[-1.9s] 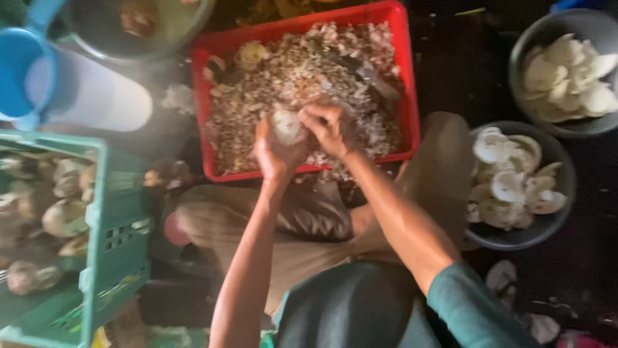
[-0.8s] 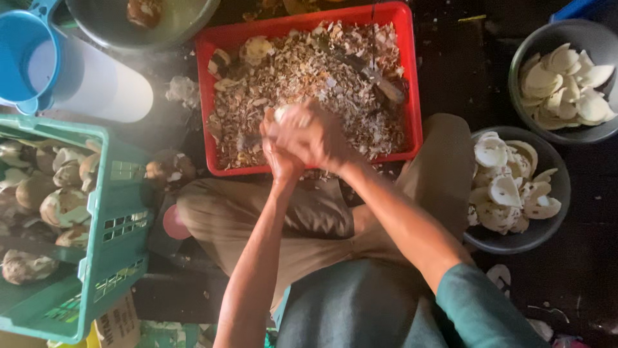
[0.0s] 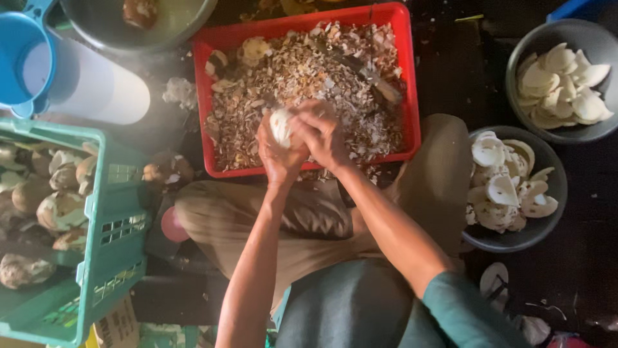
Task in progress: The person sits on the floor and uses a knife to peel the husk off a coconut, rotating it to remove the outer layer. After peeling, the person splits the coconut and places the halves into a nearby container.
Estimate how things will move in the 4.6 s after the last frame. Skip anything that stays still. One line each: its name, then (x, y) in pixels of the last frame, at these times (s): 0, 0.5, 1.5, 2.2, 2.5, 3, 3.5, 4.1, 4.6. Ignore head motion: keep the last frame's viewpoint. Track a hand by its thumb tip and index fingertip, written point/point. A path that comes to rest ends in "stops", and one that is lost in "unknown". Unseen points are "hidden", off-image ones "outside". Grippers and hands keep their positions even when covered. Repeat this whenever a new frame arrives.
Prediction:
peeled white coconut: (283, 128) (288, 132) (287, 129) (297, 136) (290, 139) (295, 136) (291, 134) (288, 134) (285, 144)
black peeler: (278, 109) (285, 98) (293, 93) (324, 104) (268, 124) (276, 123) (291, 105) (284, 108) (255, 140)
left hand: (305, 136)/(271, 115) (306, 148)/(271, 114) (308, 142)/(271, 110) (314, 152)/(285, 118) (312, 148)/(277, 116) (314, 142)/(284, 122) (308, 142)/(271, 114) (316, 147)/(270, 113) (311, 145)/(288, 124)
right hand: (298, 124)/(294, 117) (299, 109)/(298, 107) (316, 116)/(312, 115) (337, 118)/(332, 116) (287, 128)/(286, 125) (296, 129)/(293, 122) (308, 121)/(305, 116) (304, 120)/(302, 116) (281, 138)/(277, 131)

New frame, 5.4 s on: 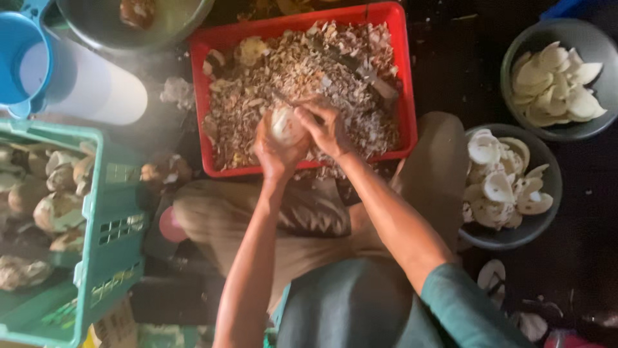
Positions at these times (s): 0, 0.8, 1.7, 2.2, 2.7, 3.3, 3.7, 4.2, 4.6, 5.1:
peeled white coconut: (286, 126) (288, 136) (289, 140) (293, 137) (287, 138) (290, 132) stops
black peeler: (286, 100) (283, 106) (293, 102) (317, 97) (310, 105) (277, 111) (291, 110) (277, 107) (284, 105) (317, 96)
left hand: (307, 133)/(270, 112) (303, 145)/(274, 115) (298, 158)/(279, 116) (305, 159)/(280, 109) (299, 155)/(280, 118) (313, 146)/(273, 115) (306, 141)/(276, 113) (308, 139)/(278, 110) (311, 142)/(277, 108) (308, 147)/(276, 107)
right hand: (299, 114)/(296, 110) (294, 118)/(292, 114) (312, 116)/(311, 113) (333, 112)/(330, 110) (328, 121)/(325, 119) (295, 120)/(291, 119) (302, 120)/(299, 121) (292, 120)/(293, 114) (297, 118)/(295, 112) (332, 110)/(328, 110)

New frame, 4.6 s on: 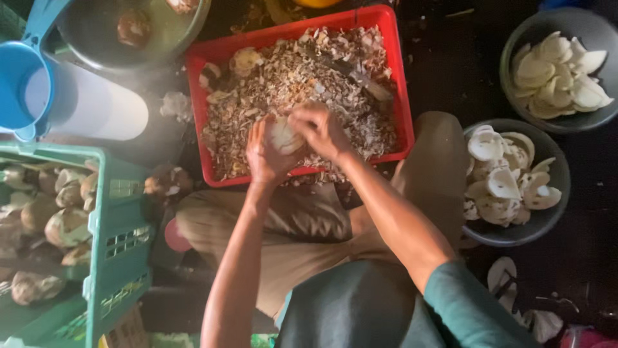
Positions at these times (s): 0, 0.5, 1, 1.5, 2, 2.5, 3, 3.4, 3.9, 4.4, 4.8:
black peeler: (278, 113) (310, 102) (311, 104) (276, 111) (280, 110) (289, 105) (298, 100) (306, 96) (293, 103) (281, 110) (279, 113)
left hand: (306, 148)/(270, 117) (303, 153)/(270, 115) (305, 155)/(279, 113) (308, 147)/(278, 116) (305, 146)/(280, 119) (308, 152)/(272, 116) (308, 146)/(278, 119) (305, 158)/(269, 111) (299, 147)/(285, 124) (301, 150)/(279, 124) (295, 158)/(273, 121)
right hand: (291, 125)/(290, 119) (325, 115)/(322, 115) (327, 118)/(323, 114) (284, 120)/(283, 115) (297, 125)/(293, 121) (301, 128)/(300, 132) (296, 127)/(293, 124) (318, 112)/(314, 109) (289, 134)/(289, 132) (294, 123)/(294, 116) (315, 124)/(314, 123)

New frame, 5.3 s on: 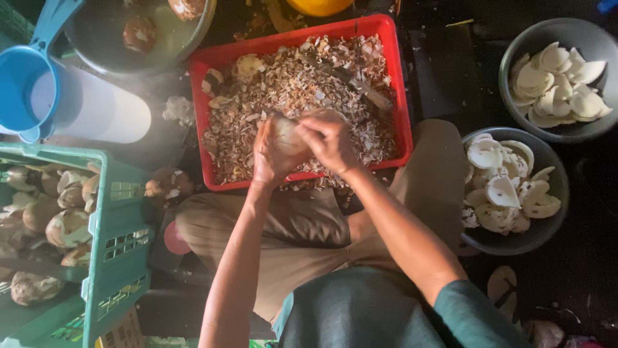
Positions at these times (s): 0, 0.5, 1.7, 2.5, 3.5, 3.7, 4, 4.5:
peeled white coconut: (289, 136) (288, 129) (283, 141) (272, 142) (278, 148) (272, 153) (259, 158) (259, 158)
black peeler: (278, 116) (288, 97) (290, 133) stops
large knife with pale handle: (358, 85) (358, 85) (340, 77) (295, 127) (295, 133) (280, 145) (277, 152) (300, 170)
left hand: (312, 151)/(285, 119) (305, 144)/(283, 109) (301, 156)/(273, 114) (308, 158)/(253, 127) (305, 159)/(260, 132) (302, 166)/(257, 130) (249, 148)/(215, 126) (317, 103)/(287, 55)
right hand: (301, 125)/(301, 121) (306, 116)/(305, 115) (363, 97)/(364, 88) (328, 162)/(326, 140) (331, 170)/(329, 148) (322, 179)/(318, 155) (318, 181)/(312, 160) (318, 183)/(310, 160)

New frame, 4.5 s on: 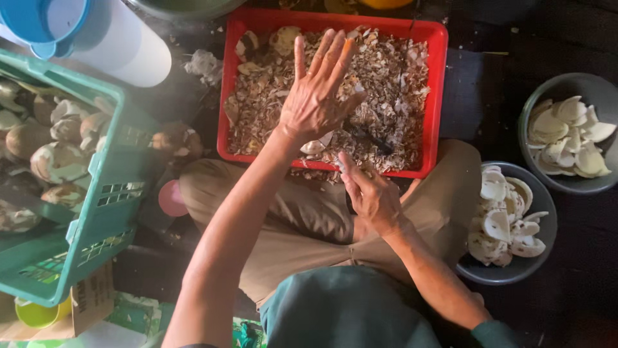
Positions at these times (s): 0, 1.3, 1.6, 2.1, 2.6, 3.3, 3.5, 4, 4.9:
peeled white coconut: (315, 142) (315, 142) (306, 128) (311, 127) (308, 134) (313, 130) (306, 131) (314, 116) (387, 126)
large knife with pale handle: (338, 157) (331, 144) (313, 137) (321, 132) (348, 101) (349, 107) (324, 92) stops
left hand: (366, 93)/(350, 36) (312, 108)/(266, 81) (326, 129)/(285, 109) (310, 131)/(290, 110) (308, 126)/(310, 87) (304, 122)/(291, 112) (305, 127)/(290, 110) (311, 129)/(299, 105) (285, 123)/(284, 101)
right hand: (346, 174)/(344, 149) (340, 164)/(334, 142) (339, 162)/(335, 145) (354, 164)/(344, 148) (374, 142)/(371, 119) (358, 128)/(361, 104) (324, 130)/(301, 108) (327, 99)/(325, 85) (386, 123)/(389, 105)

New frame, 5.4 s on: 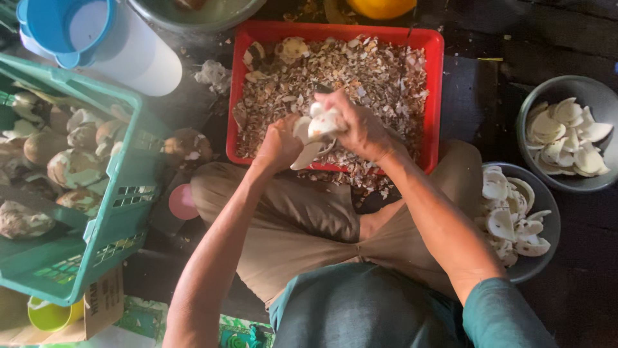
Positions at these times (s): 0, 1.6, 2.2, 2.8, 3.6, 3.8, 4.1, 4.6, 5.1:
peeled white coconut: (318, 132) (286, 14) outside outside outside (381, 12) (401, 56) hidden hidden
left hand: (296, 136)/(301, 118) (222, 27)/(211, 11) (250, 3)/(243, 2) outside (201, 49)/(185, 25) (162, 124)/(147, 109) (146, 173)/(136, 171) (156, 128)/(159, 120) (218, 96)/(192, 78)
right hand: (320, 123)/(324, 97) (282, 12)/outside outside outside outside (379, 14)/(389, 2) (388, 70)/(409, 40) (419, 81)/(423, 67) (214, 16)/(207, 9)

